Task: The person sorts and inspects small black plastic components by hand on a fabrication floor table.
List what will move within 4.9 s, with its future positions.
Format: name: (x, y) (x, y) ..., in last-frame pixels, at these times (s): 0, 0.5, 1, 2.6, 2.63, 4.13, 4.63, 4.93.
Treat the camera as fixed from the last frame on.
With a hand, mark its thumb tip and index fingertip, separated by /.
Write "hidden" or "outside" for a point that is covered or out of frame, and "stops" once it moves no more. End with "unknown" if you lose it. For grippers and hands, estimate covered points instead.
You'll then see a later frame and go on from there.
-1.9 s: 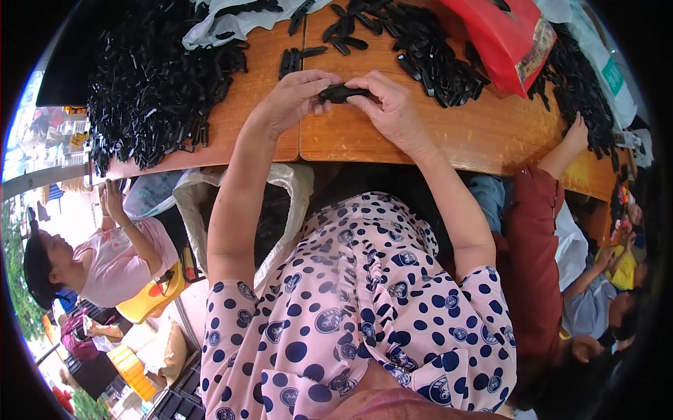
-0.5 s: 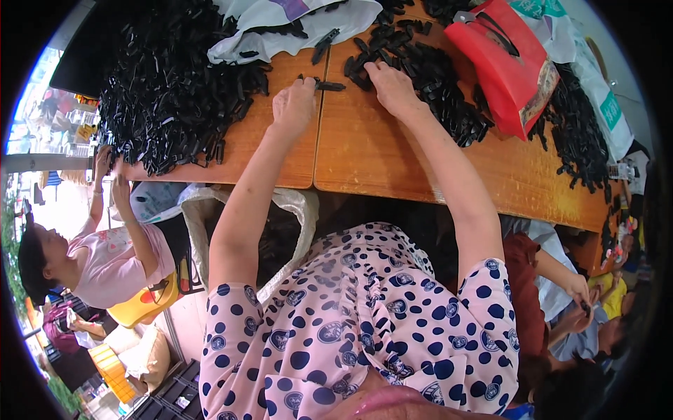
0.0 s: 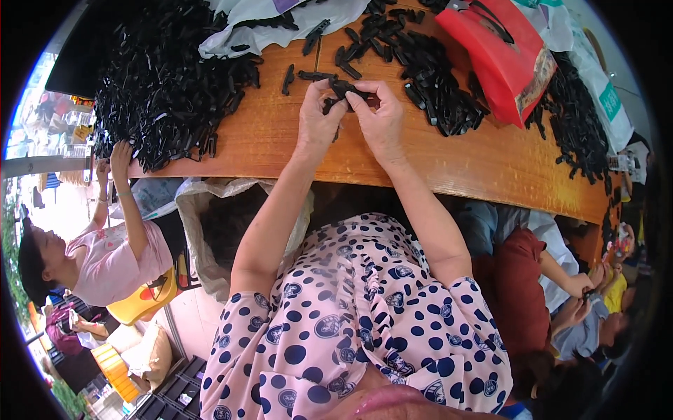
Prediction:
black plastic strip: (336, 90) (331, 112) (308, 109) hidden hidden hidden hidden hidden
black plastic clip cover: (355, 92) (350, 117) (327, 115) hidden hidden hidden hidden hidden
black plastic strip: (288, 79) (288, 79) (288, 79) (331, 114) (330, 113) hidden hidden hidden
black plastic strip: (317, 76) (317, 76) (317, 76) (317, 76) (317, 76) (340, 94) (346, 97) (345, 101)
black plastic clip cover: hidden hidden hidden hidden hidden (388, 99) (351, 104) (349, 106)
left hand: (344, 99)/(335, 86) (340, 109)/(338, 104) (315, 111)/(318, 107) (326, 114)/(332, 113) (331, 116)/(335, 113) (327, 89)/(316, 87) (336, 101)/(327, 95) (339, 106)/(330, 97)
right hand: (350, 95)/(358, 89) (347, 122)/(353, 116) (322, 123)/(329, 124) (341, 129)/(341, 120) (341, 128)/(343, 119) (386, 98)/(385, 82) (366, 99)/(365, 100) (360, 104)/(360, 99)

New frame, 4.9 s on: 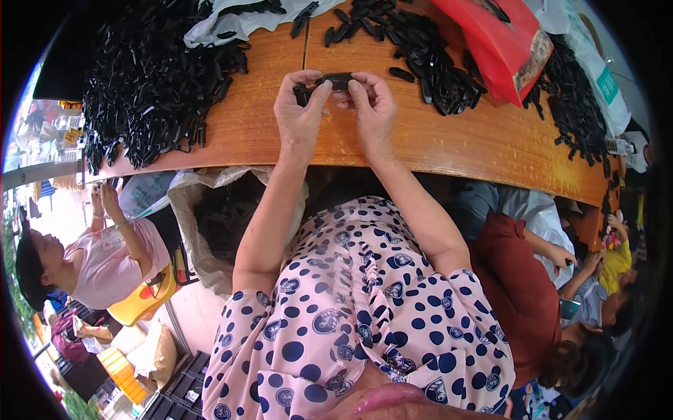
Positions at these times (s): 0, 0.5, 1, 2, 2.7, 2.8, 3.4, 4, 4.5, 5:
white plastic bag with purple patch: (254, 17) (254, 17) (254, 17) (254, 17) (254, 17) (254, 17) outside outside (242, 32) (242, 32)
black plastic strip: (335, 79) (311, 88) (260, 121) hidden hidden hidden hidden hidden hidden hidden
black plastic clip cover: (341, 85) (326, 88) (284, 122) hidden hidden hidden hidden hidden hidden hidden
bunch of black plastic strips: hidden hidden hidden hidden hidden hidden (257, 18) (278, 22) (323, 23) (336, 58)
left hand: (330, 85)/(320, 77) (322, 91)/(317, 79) (273, 121)/(273, 115) (242, 28)/(244, 20) (239, 74)/(246, 62) (243, 75)/(251, 61) outside outside (316, 23)/(311, 15) (330, 50)/(329, 38)
right hand: (352, 83)/(352, 78) (326, 94)/(329, 86) (286, 128)/(298, 125) (362, 95)/(367, 94) (355, 91)/(361, 91) (356, 92)/(362, 91) (356, 102)/(364, 101) (351, 96)/(358, 95) (360, 82)/(363, 79) (412, 68)/(406, 58)

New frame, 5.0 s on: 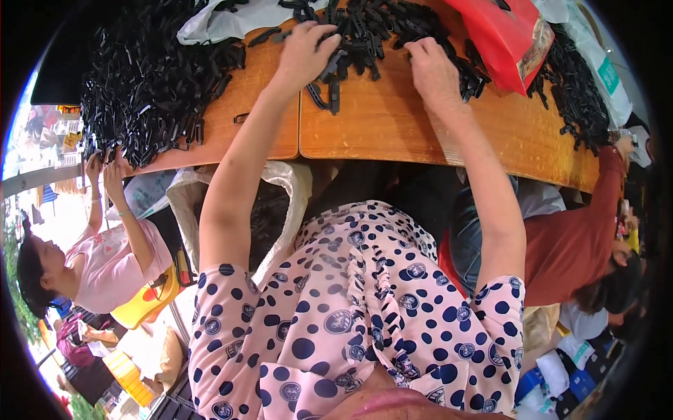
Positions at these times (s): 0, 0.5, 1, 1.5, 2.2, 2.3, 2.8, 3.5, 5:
black plastic strip: (314, 96) (317, 96) (312, 97) (324, 105) (331, 110) (342, 115) (344, 121) (325, 131) hidden
black plastic clip cover: hidden hidden hidden hidden (363, 107) (348, 133) (353, 126) (340, 139) hidden
left hand: (335, 40)/(333, 28) (319, 103)/(300, 105) (313, 94)/(310, 95) (319, 100)/(321, 97) (320, 101)/(329, 101) (333, 103)/(340, 105) (347, 128)/(352, 121) (332, 131)/(332, 120) (339, 88)/(338, 88)
right hand: (419, 59)/(413, 49) (419, 64)/(422, 59) (400, 79)/(398, 69) (398, 74)/(405, 57) (383, 119)/(379, 118) (373, 142)/(370, 141) (367, 146)/(361, 145) (332, 148)/(345, 148) (363, 91)/(358, 83)

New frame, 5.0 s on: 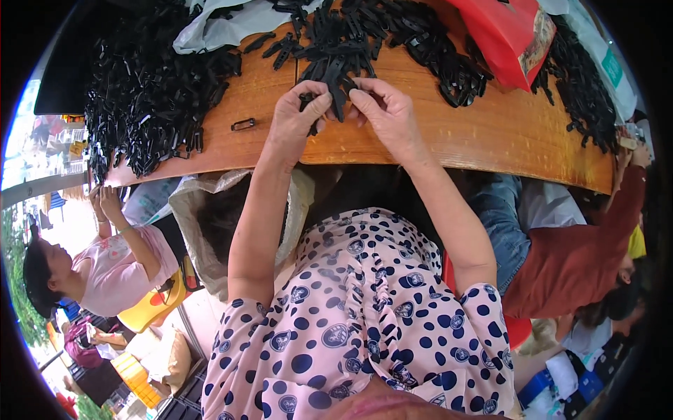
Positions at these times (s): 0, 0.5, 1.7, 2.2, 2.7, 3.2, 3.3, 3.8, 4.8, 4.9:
black plastic strip: (338, 102) (327, 113) hidden hidden hidden hidden hidden hidden hidden hidden
black plastic strip: (259, 42) (259, 42) (259, 42) (259, 42) (250, 53) (341, 122) (340, 120) (340, 122) hidden hidden
black plastic clip cover: hidden hidden hidden hidden (431, 98) (416, 96) (396, 101) (348, 128) hidden hidden
left hand: (327, 93)/(328, 93) (335, 120)/(330, 110) (247, 82)/(248, 68) (248, 51)/(246, 44) (253, 63)/(247, 58) (341, 130)/(341, 111) (344, 131)/(341, 109) (346, 137)/(341, 117) (259, 89)/(260, 84) (253, 81)/(250, 75)
right hand: (352, 94)/(347, 86) (338, 127)/(341, 114) (443, 143)/(441, 141) (468, 121)/(471, 116) (434, 110)/(440, 98) (422, 100)/(414, 88) (397, 109)/(389, 98) (350, 134)/(348, 129) (445, 75)/(455, 60) (444, 74)/(447, 58)

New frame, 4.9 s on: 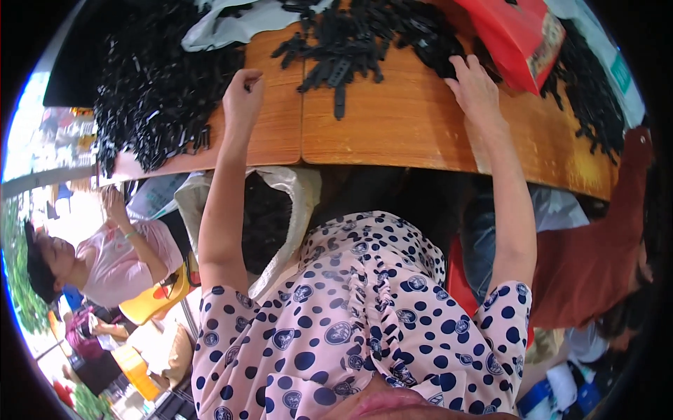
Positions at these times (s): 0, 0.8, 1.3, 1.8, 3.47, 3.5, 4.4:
black plastic strip: hidden (343, 89) (349, 105) (339, 101) hidden hidden hidden
black plastic clip cover: hidden (380, 88) (369, 120) (358, 114) hidden hidden hidden
black plastic clip cover: hidden (442, 90) (442, 90) (442, 90) (339, 104) (338, 106) (285, 164)
left hand: (260, 80)/(257, 74) (347, 98)/(339, 72) (361, 108)/(359, 98) (346, 104)/(349, 98) (335, 121)/(327, 100) (334, 122)/(327, 103) (275, 168)/(276, 157)
right hand: (453, 76)/(456, 60) (377, 93)/(386, 79) (370, 117)/(374, 108) (352, 130)/(357, 123) (344, 116)/(345, 112) (345, 119)/(345, 114) (296, 180)/(302, 164)

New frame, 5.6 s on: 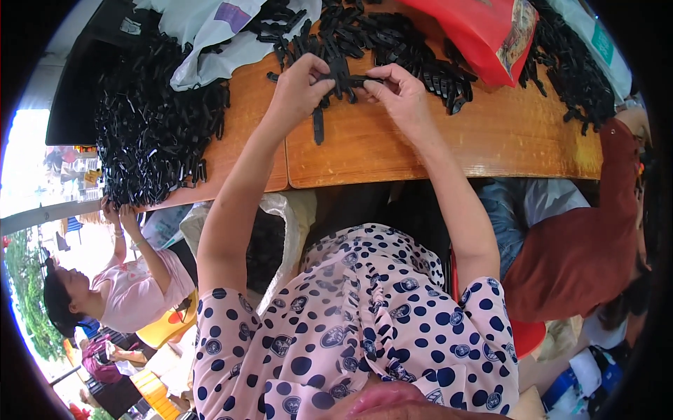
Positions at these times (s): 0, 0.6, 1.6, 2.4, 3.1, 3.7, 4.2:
black plastic clip: (360, 80) (357, 104) (304, 135) (295, 150) (313, 165) hidden hidden
black plastic clip cover: hidden hidden hidden hidden hidden (456, 102) (331, 141)
left hand: (328, 82)/(325, 70) (349, 111)/(350, 87) (311, 138)/(309, 127) (295, 158)/(297, 141) (315, 148)/(317, 150) (313, 136)/(303, 129) (329, 145)/(319, 132)
right hand: (366, 87)/(369, 78) (363, 114)/(369, 110) (320, 141)/(326, 132) (308, 166)/(305, 143) (365, 166)/(369, 159) (461, 105)/(463, 96) (334, 147)/(330, 142)

